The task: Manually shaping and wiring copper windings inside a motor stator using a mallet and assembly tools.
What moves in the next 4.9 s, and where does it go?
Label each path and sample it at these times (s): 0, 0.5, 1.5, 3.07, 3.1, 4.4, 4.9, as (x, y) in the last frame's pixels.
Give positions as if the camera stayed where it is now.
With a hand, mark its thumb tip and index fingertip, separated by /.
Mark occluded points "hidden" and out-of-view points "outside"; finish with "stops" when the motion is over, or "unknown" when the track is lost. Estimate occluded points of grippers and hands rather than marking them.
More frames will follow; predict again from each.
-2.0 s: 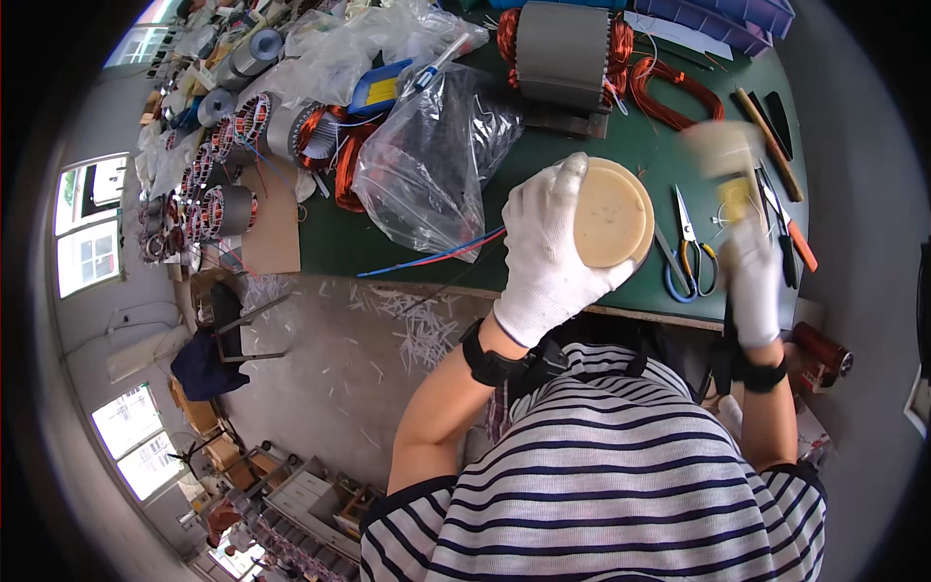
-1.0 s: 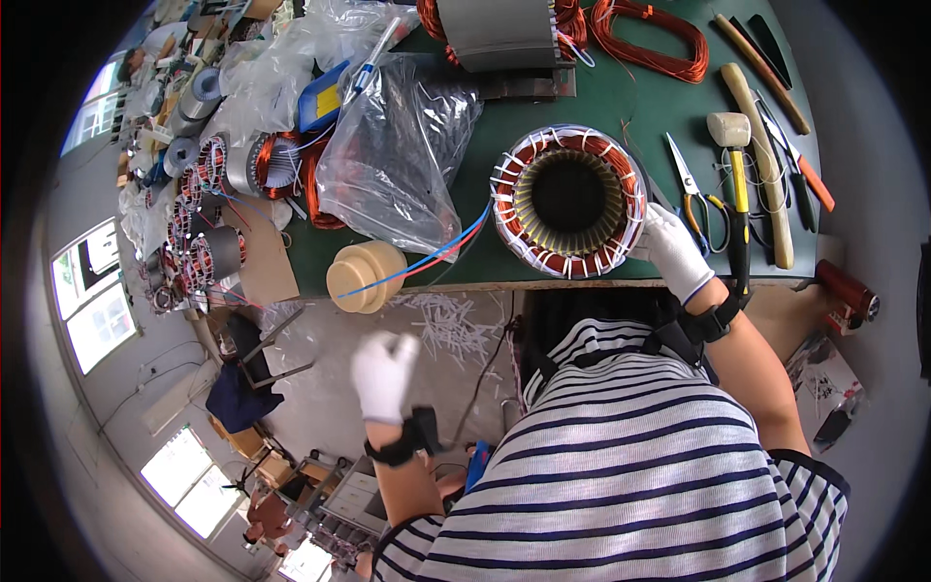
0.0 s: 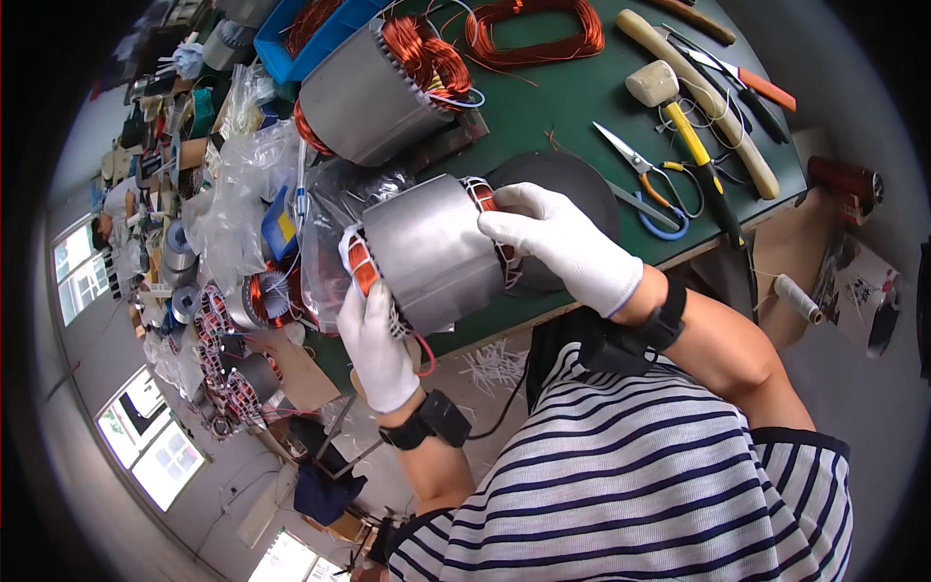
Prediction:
laced copper-wound stator: (432, 253) (498, 256) (483, 254) (497, 285) (498, 285) (470, 245) (475, 254)
flat gray metal tool: (637, 202) (603, 201) (540, 203) (556, 235) (557, 235) (537, 196) (540, 205)
left hand: (379, 279)/(385, 254) (444, 277)/(446, 255) (438, 265)/(422, 247) (436, 292)/(428, 277) (433, 292)/(428, 276) (389, 241)/(405, 229) (402, 262)/(407, 243)
right hand: (481, 221)/(489, 212) (617, 196)/(603, 180) (554, 204)/(564, 204) (573, 238)/(582, 238) (573, 238)/(582, 238) (546, 199)/(558, 202) (554, 213)/(562, 214)

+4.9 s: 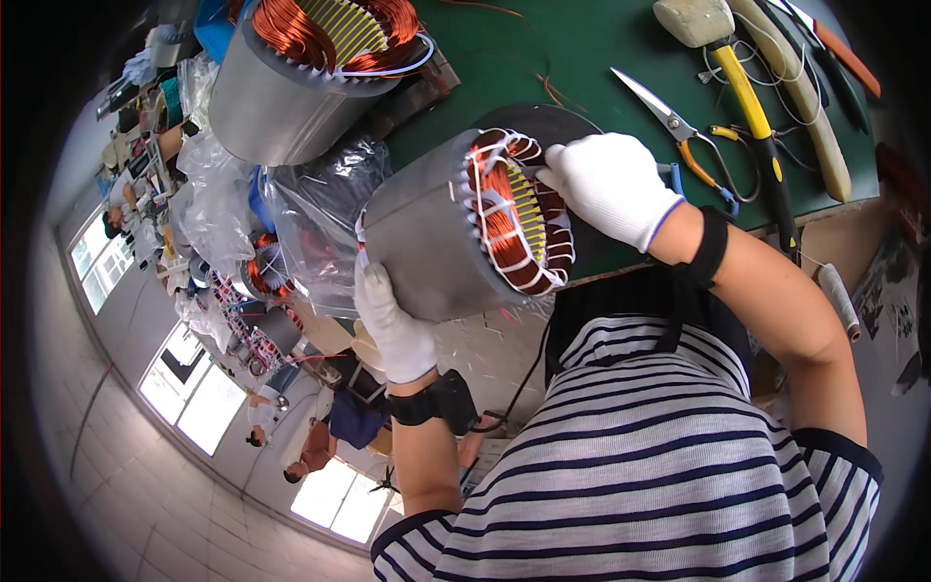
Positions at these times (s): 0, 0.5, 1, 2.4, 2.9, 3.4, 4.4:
laced copper-wound stator: (463, 226) (491, 272) (462, 244) (487, 255) (463, 201) (487, 234) (483, 228)
flat gray metal tool: (532, 172) (572, 229) (514, 247) (540, 229) (565, 250) (602, 163) (553, 189)
left hand: (365, 265)/(379, 229) (387, 300)/(418, 267) (368, 271)/(394, 236) (389, 265)/(422, 241) (364, 276)/(389, 227) (379, 277)/(406, 246) (425, 260)/(397, 224)
right hand: (552, 179)/(565, 177) (583, 231)/(602, 233) (521, 262)/(537, 292) (525, 255)/(538, 290) (556, 271)/(547, 232) (607, 174)/(625, 169) (580, 190)/(581, 185)

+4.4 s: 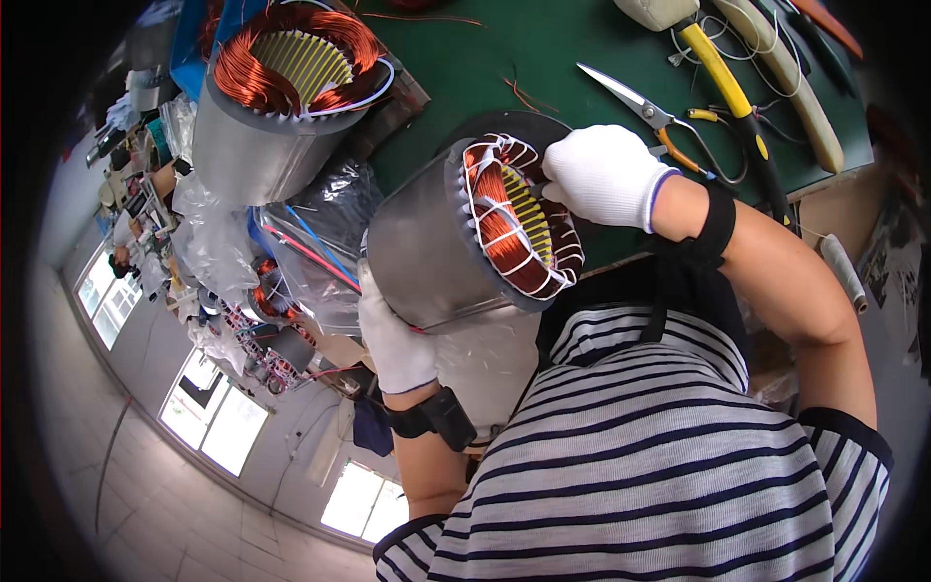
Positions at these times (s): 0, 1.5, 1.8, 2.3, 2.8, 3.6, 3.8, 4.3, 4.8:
laced copper-wound stator: (471, 236) (454, 222) (456, 220) (479, 252) (482, 260) (490, 264) (489, 259) (449, 232) (470, 235)
flat gray metal tool: (537, 189) (508, 148) (503, 146) (559, 214) (551, 213) (558, 224) (559, 219) (507, 270) (560, 195)
left hand: (418, 273)/(387, 241) (376, 245)/(382, 221) (361, 240)/(380, 219) (432, 297)/(404, 275) (447, 310)/(407, 289) (455, 317)/(405, 298) (434, 317)/(406, 294) (353, 296)/(378, 253) (409, 289)/(384, 268)
right hand: (563, 188)/(564, 182) (528, 148)/(535, 141) (528, 147)/(534, 138) (572, 211)/(590, 212) (565, 217)/(581, 214) (576, 226)/(593, 226) (572, 219)/(591, 221) (521, 266)/(518, 253) (577, 200)/(585, 194)

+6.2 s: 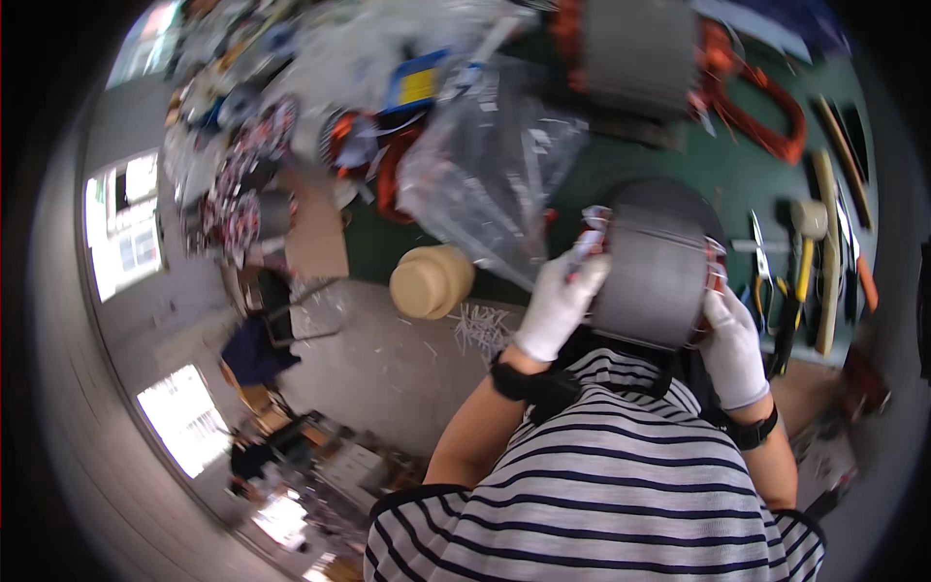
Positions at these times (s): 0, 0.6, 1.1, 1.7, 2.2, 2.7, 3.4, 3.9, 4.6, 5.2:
laced copper-wound stator: (650, 276) (688, 238) (610, 297) (405, 406) (357, 439) (332, 455) (299, 462) (285, 462) (272, 457) hidden
left hand: (604, 258)/(603, 267) (646, 216)/(644, 213) (533, 295)/(549, 291) (384, 416)/(400, 404) (359, 458)/(362, 451) (332, 470)/(334, 466) (301, 469)/(303, 466) (288, 467)/(290, 465) (274, 464)/(275, 461) (274, 433)/(274, 432)
right hand: (712, 290)/(690, 272) (713, 231)/(700, 227) (638, 244)/(618, 247) (381, 386)/(388, 388) (342, 426)/(349, 428) (323, 442)/(330, 443) (291, 457)/(297, 457) (276, 458)/(281, 458) (269, 454)/(271, 450) (280, 434)/(284, 427)

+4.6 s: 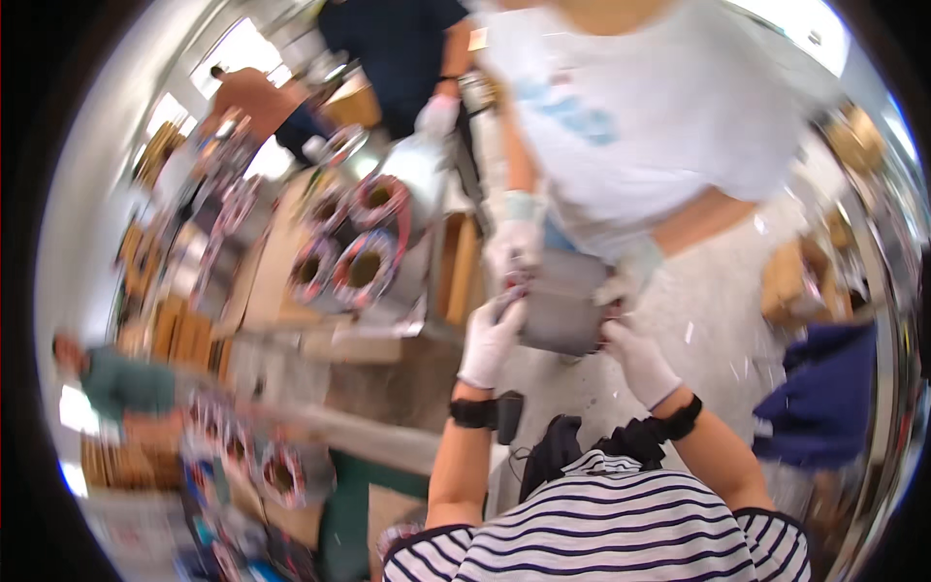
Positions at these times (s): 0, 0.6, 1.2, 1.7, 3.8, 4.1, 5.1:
left hand: (520, 302)/(525, 297) (641, 326)/(631, 306) (796, 529)/(799, 520) unknown
right hand: (609, 325)/(600, 314) (729, 516)/(727, 512) outside outside unknown

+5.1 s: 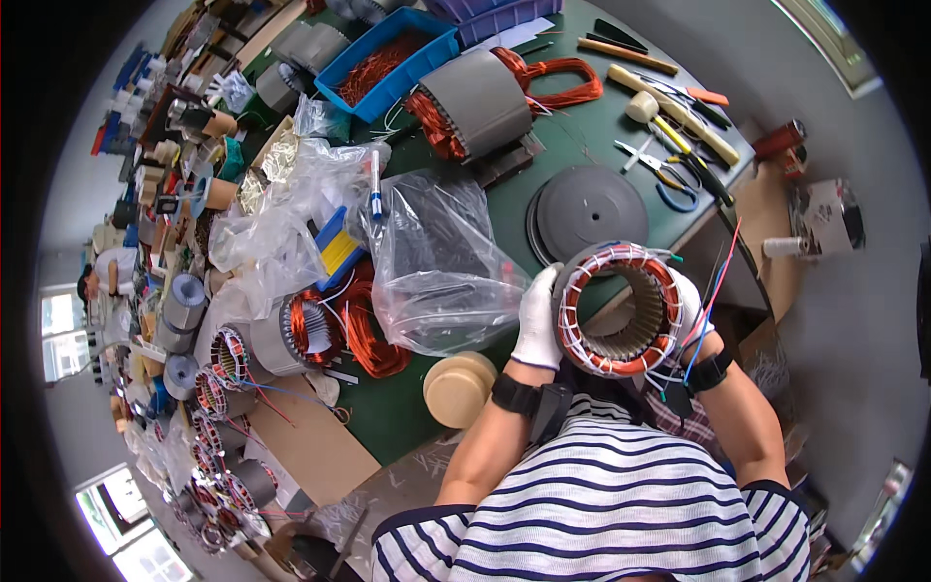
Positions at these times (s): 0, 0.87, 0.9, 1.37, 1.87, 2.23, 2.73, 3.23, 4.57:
laced copper-wound stator: (617, 308) (601, 222) stops
stool with plaid cushion: (684, 422) (684, 422) (684, 422) (684, 422) (684, 422) (684, 422) (659, 426) (655, 409) (643, 389)
left hand: (551, 269)/(569, 264) (550, 274)/(531, 260) (550, 275)/(532, 260) (547, 278)/(538, 260) (548, 277)/(535, 266) (555, 273)/(543, 259) (627, 404)/(627, 402) (631, 380)/(631, 380) (682, 338)/(678, 326)
right hand: (652, 271)/(634, 268) (616, 199)/(611, 190) (617, 199)/(611, 189) (624, 220)/(613, 205) (608, 196)/(595, 198) (594, 213)/(581, 213) (582, 309)/(573, 309) (590, 290)/(580, 288) (629, 219)/(613, 214)

